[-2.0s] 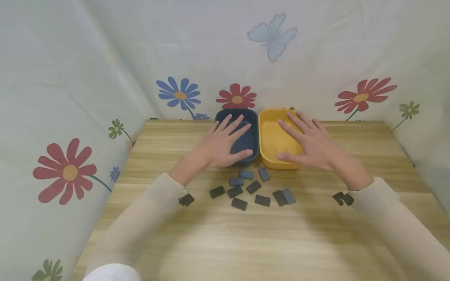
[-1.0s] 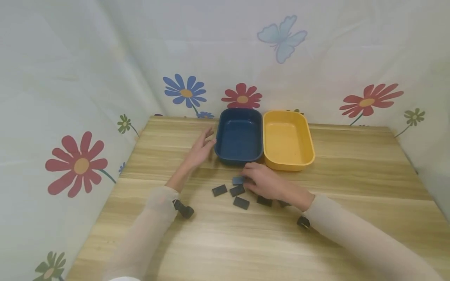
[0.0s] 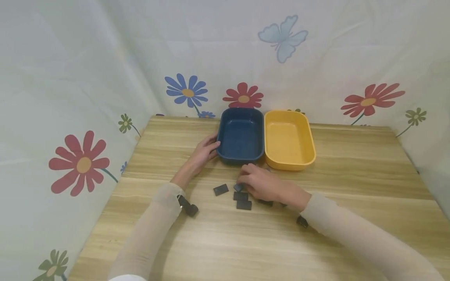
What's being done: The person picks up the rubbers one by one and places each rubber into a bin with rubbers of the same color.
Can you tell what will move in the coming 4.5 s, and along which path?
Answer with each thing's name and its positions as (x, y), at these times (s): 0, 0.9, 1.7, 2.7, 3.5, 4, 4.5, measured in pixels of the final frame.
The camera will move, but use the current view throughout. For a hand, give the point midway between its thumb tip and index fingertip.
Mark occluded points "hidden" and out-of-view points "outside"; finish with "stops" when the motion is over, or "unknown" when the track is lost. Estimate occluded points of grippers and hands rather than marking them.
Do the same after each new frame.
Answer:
blue-grey rubber: (238, 187) (235, 185) (232, 130) (233, 134) stops
right hand: (236, 184) (230, 184) (229, 130) (230, 136) (240, 163) (246, 177) (244, 178)

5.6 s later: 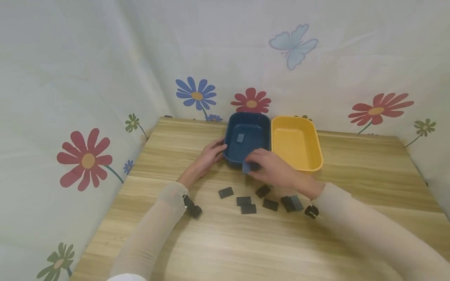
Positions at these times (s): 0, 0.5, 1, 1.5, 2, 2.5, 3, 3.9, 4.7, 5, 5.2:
blue-grey rubber: (246, 168) (249, 139) stops
blue-grey rubber: (274, 180) (274, 180) (274, 180) (274, 180) (274, 180) (273, 180) (275, 186) (267, 175) (238, 148) (237, 151) (236, 152)
right hand: (242, 168) (245, 139) (246, 141) (251, 144) (268, 181) (267, 183) (270, 186) (262, 175) (234, 148) (233, 151) (233, 151)

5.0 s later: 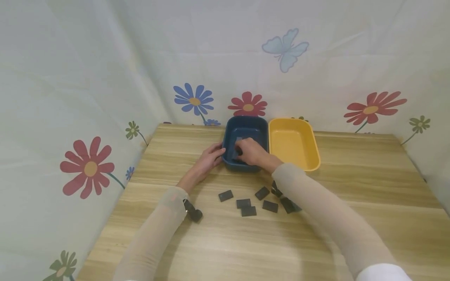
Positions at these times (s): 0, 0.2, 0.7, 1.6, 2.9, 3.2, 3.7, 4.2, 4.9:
blue-grey rubber: (297, 208) (297, 208) (297, 208) (295, 203) (249, 155) stops
right hand: (232, 154) (231, 154) (242, 156) (289, 201) (245, 154) (241, 155) (242, 156) (242, 156) (251, 142)

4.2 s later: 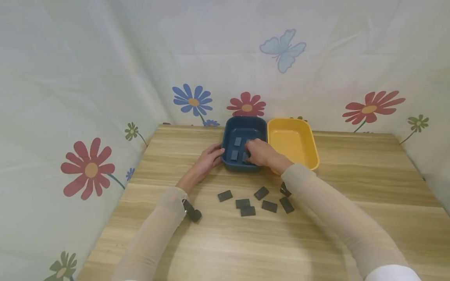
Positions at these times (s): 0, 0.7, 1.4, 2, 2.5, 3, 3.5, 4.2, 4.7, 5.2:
black rubber: (225, 196) (225, 196) (225, 196) (225, 196) (226, 196) (227, 195) (228, 193) (243, 155) (275, 134) (285, 128)
left hand: (220, 146) (219, 146) (218, 145) (225, 188) (223, 195) (225, 194) (228, 191) (254, 159) (272, 135) (281, 129)
right hand: (241, 156) (249, 143) (308, 127) (310, 138) (305, 138) (305, 139) stops

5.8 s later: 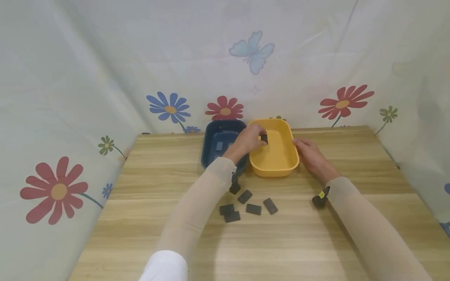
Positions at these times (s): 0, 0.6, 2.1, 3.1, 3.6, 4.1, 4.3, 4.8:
black rubber: (245, 197) (245, 197) (245, 197) (245, 197) (245, 197) (244, 195) (245, 195) (250, 186)
left hand: (261, 139) (260, 140) (261, 145) (255, 160) (241, 192) (241, 196) (241, 196) (247, 186)

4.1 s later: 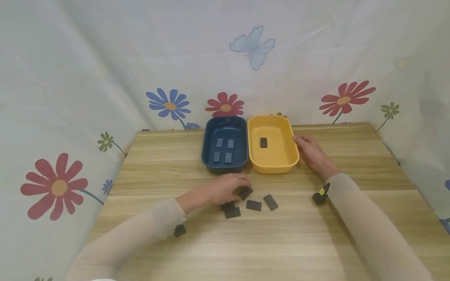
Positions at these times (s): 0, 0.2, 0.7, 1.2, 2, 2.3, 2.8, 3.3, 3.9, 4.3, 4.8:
black rubber: (245, 192) (245, 192) (251, 183) (266, 157) (276, 135) (276, 140) stops
left hand: (242, 193) (242, 193) (248, 183) (261, 158) (272, 135) (272, 140) (271, 143) (271, 143) (270, 144) (270, 144) (271, 140)

